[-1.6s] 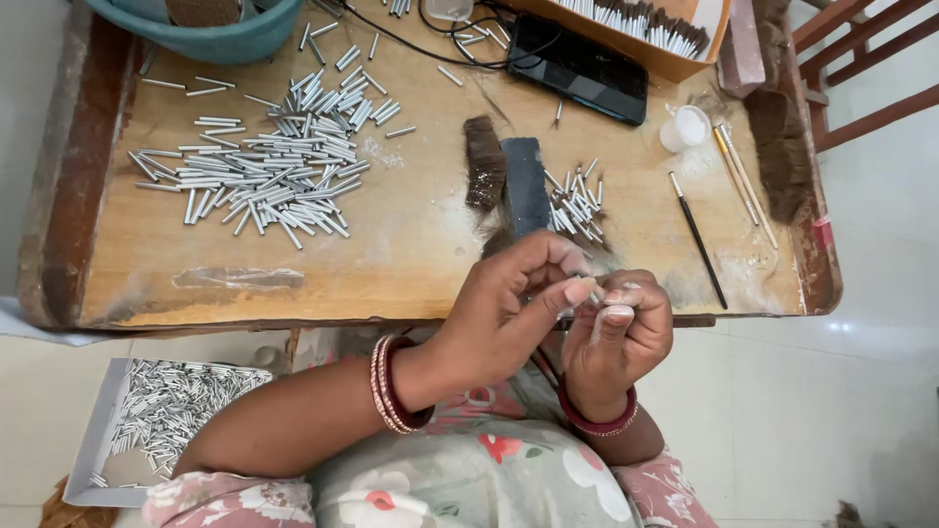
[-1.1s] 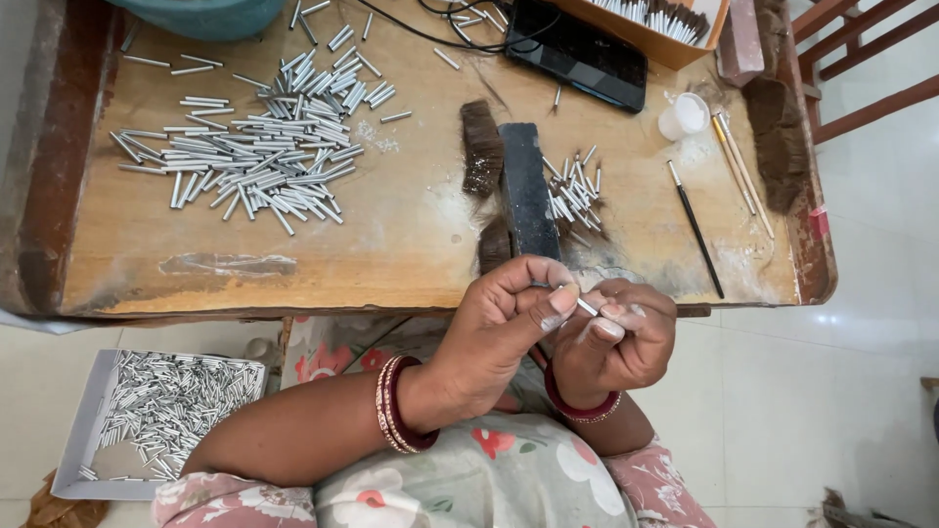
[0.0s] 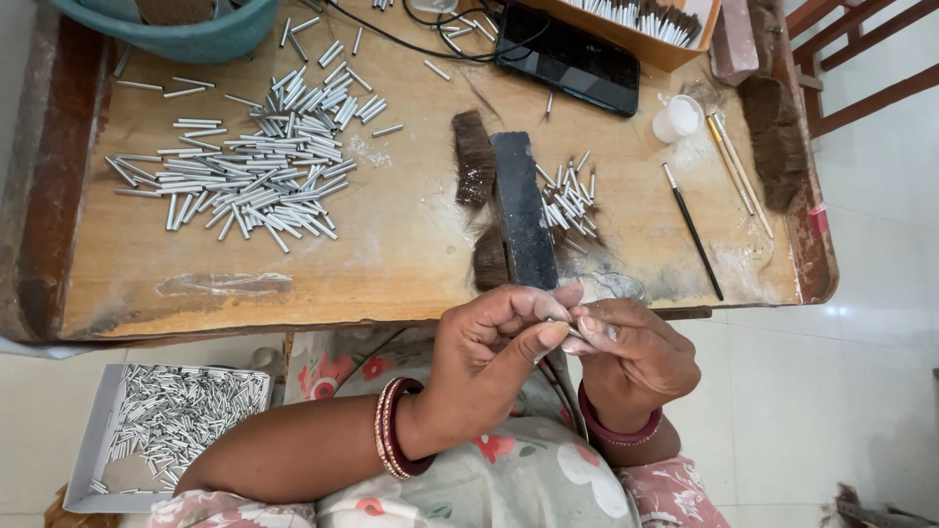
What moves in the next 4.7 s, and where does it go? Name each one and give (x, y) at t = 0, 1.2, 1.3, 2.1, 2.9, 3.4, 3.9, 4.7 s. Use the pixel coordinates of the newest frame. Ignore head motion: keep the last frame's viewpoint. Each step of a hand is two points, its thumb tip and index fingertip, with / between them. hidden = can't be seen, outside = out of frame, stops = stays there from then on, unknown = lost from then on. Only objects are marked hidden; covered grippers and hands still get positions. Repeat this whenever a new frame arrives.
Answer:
small silver metal tube: hidden hidden hidden hidden hidden hidden (574, 311) (572, 333)
left hand: (554, 330)/(565, 327) (454, 283)/(420, 220) (457, 287)/(431, 227) (520, 320)/(506, 301) (476, 224)/(480, 205) (529, 242)/(544, 222) (550, 302)/(556, 297) (545, 329)/(552, 323)
right hand: (563, 326)/(587, 319) (496, 297)/(500, 285) (495, 292)/(496, 286) (546, 321)/(566, 311) (578, 316)/(588, 306) (612, 321)/(615, 303) (602, 328)/(601, 311) (585, 332)/(611, 333)

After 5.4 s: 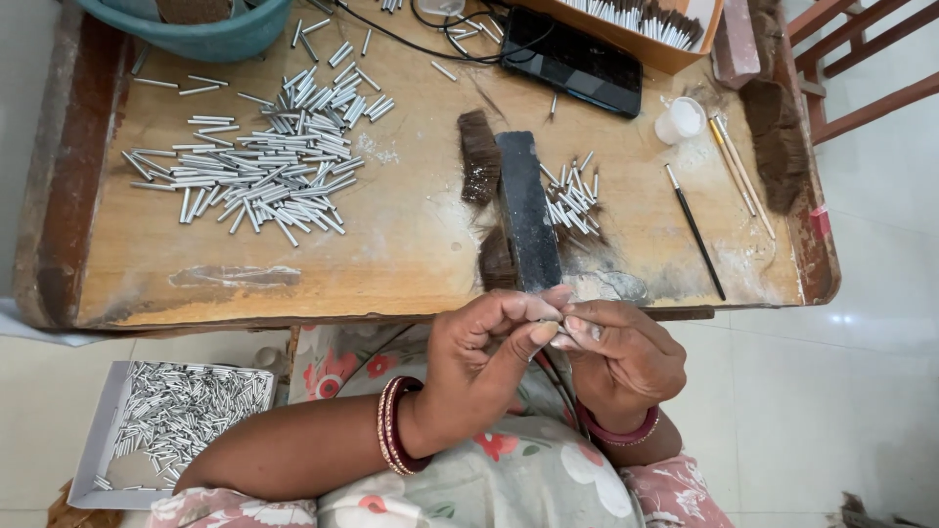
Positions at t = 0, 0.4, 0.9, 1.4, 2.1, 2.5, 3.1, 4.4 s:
left hand: (543, 331)/(552, 320) (537, 319)/(538, 309) (511, 310)/(513, 252) (448, 272)/(417, 222) (489, 300)/(480, 286) (530, 320)/(517, 307) (503, 309)/(500, 310) (508, 235)/(518, 214)
right hand: (564, 324)/(582, 323) (551, 313)/(571, 319) (532, 298)/(549, 271) (505, 305)/(510, 295) (512, 285)/(518, 282) (551, 324)/(570, 314) (575, 309)/(581, 293) (608, 326)/(614, 310)

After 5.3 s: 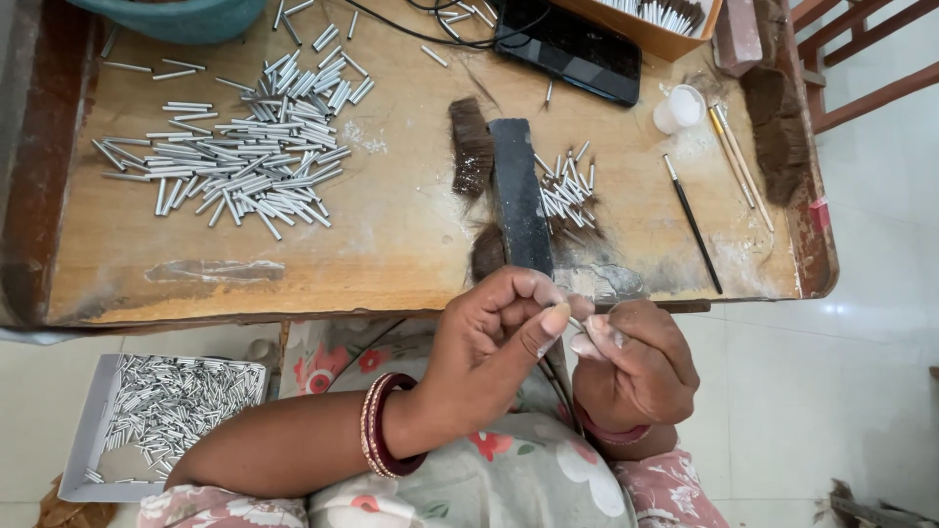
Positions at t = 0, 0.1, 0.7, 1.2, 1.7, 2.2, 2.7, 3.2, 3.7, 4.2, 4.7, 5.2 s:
small silver metal tube: (575, 323) (573, 320) (573, 333) (582, 260) hidden hidden hidden hidden hidden hidden hidden hidden
left hand: (552, 316)/(559, 310) (550, 320)/(554, 310) (554, 331)/(556, 324) (512, 281)/(502, 240) (525, 297)/(518, 222) (454, 282)/(439, 227) (473, 298)/(468, 286) (532, 316)/(523, 316) (495, 307)/(490, 307) (521, 334)/(512, 333) (330, 184)/(331, 170) (532, 297)/(536, 294)
right hand: (586, 327)/(608, 327) (567, 334)/(603, 319) (572, 324)/(589, 324) (591, 262)/(605, 257) (530, 277)/(544, 260) (486, 282)/(494, 281) (495, 280)/(501, 280) (549, 319)/(560, 313) (539, 318)/(550, 278) (530, 322)/(553, 323) (586, 313)/(591, 300) (585, 325)/(585, 307)

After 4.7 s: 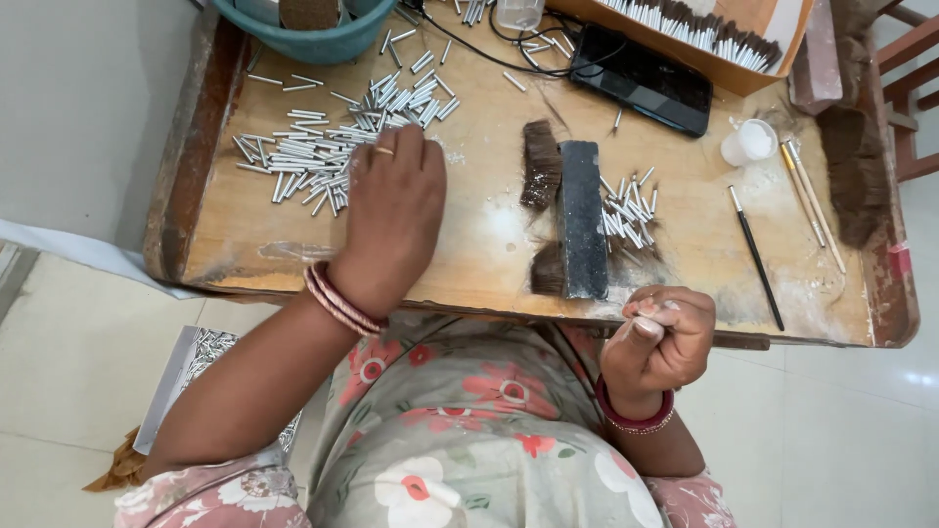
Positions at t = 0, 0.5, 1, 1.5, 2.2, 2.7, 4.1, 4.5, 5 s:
small silver metal tube: hidden (619, 311) (621, 323) (623, 327) (610, 321) (641, 239) hidden hidden hidden
left hand: (421, 182)/(424, 169) (599, 298)/(603, 297) (603, 319)/(607, 312) (599, 322)/(604, 312) (594, 322)/(599, 317) (554, 261)/(547, 224) (544, 291)/(539, 271) (562, 306)/(551, 271) (588, 328)/(583, 323)
right hand: (651, 319)/(655, 309) (650, 330)/(649, 315) (617, 323)/(637, 331) (609, 345)/(649, 322) (604, 321)/(620, 318) (649, 248)/(659, 243) (562, 281)/(567, 273) (603, 313)/(619, 304) (588, 334)/(601, 318)

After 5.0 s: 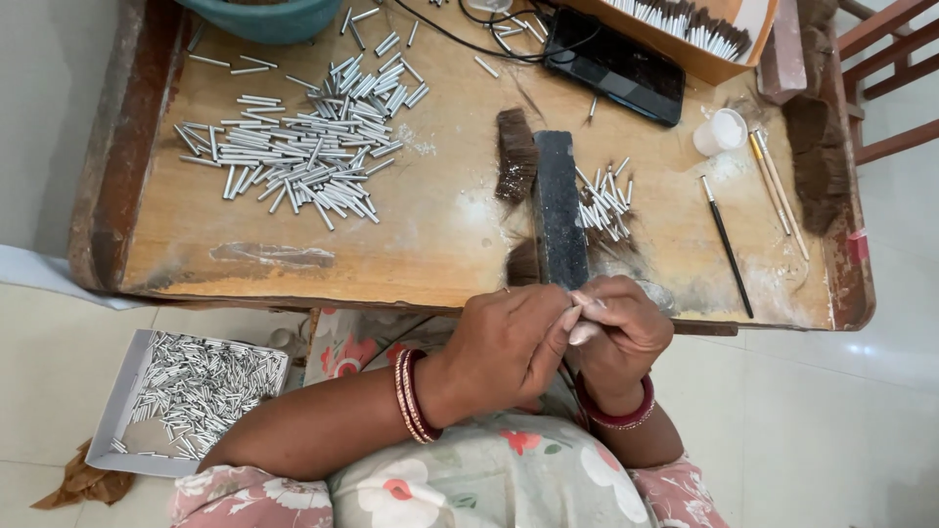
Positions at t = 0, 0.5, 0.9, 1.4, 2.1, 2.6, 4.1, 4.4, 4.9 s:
left hand: (574, 319)/(569, 314) (390, 161)/(396, 145) (535, 259)/(555, 240) (586, 299)/(593, 295) (587, 315)/(593, 313) (587, 319)/(594, 315) (757, 181)/(765, 162) (740, 161)/(745, 145) (732, 144)/(734, 133)
right hand: (572, 323)/(584, 306) (647, 309)/(645, 301) (625, 316)/(627, 302) (634, 333)/(637, 317) (614, 318)/(636, 323) (601, 315)/(621, 318) (782, 217)/(802, 158) (777, 215)/(789, 170) (763, 222)/(765, 168)

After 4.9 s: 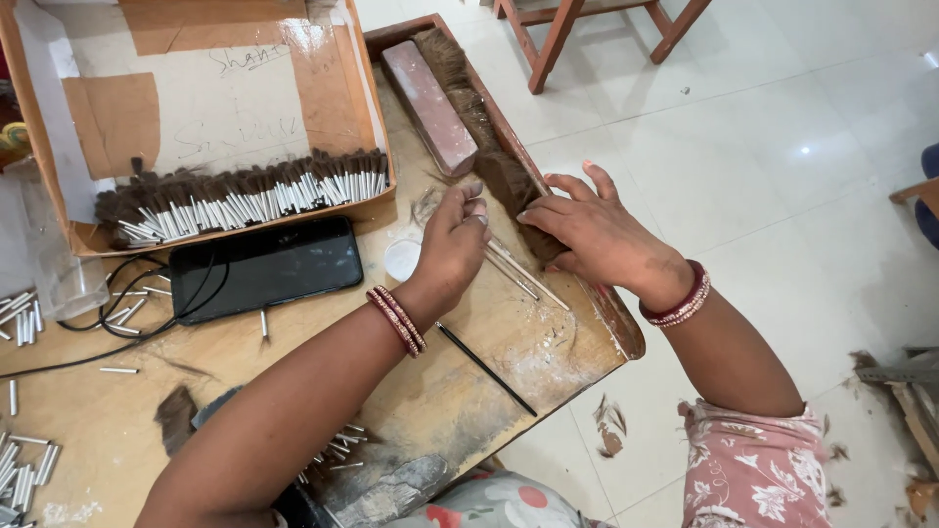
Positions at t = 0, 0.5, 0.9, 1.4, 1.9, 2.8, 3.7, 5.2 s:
thick bundle of brown brush hair: (540, 242) (540, 242) (540, 242) (540, 242) (540, 242) (554, 254) (549, 249) outside
powder-flecked strip of brown hair: (176, 418) (176, 418) (176, 418) (176, 418) (176, 418) (176, 418) (176, 418) (280, 393)
left hand: (481, 210)/(484, 188) (487, 204)/(487, 182) (482, 169)/(494, 165) (497, 156)/(505, 150) (522, 176)/(526, 164) (500, 195)/(496, 182) (523, 215)/(521, 206) (284, 448)/(247, 408)
right hand: (556, 271)/(525, 218) (572, 266)/(554, 205) (537, 211)/(511, 153) (555, 228)/(521, 162) (543, 212)/(514, 180) (535, 203)/(521, 193) (550, 181)/(540, 170) (403, 475)/(365, 474)

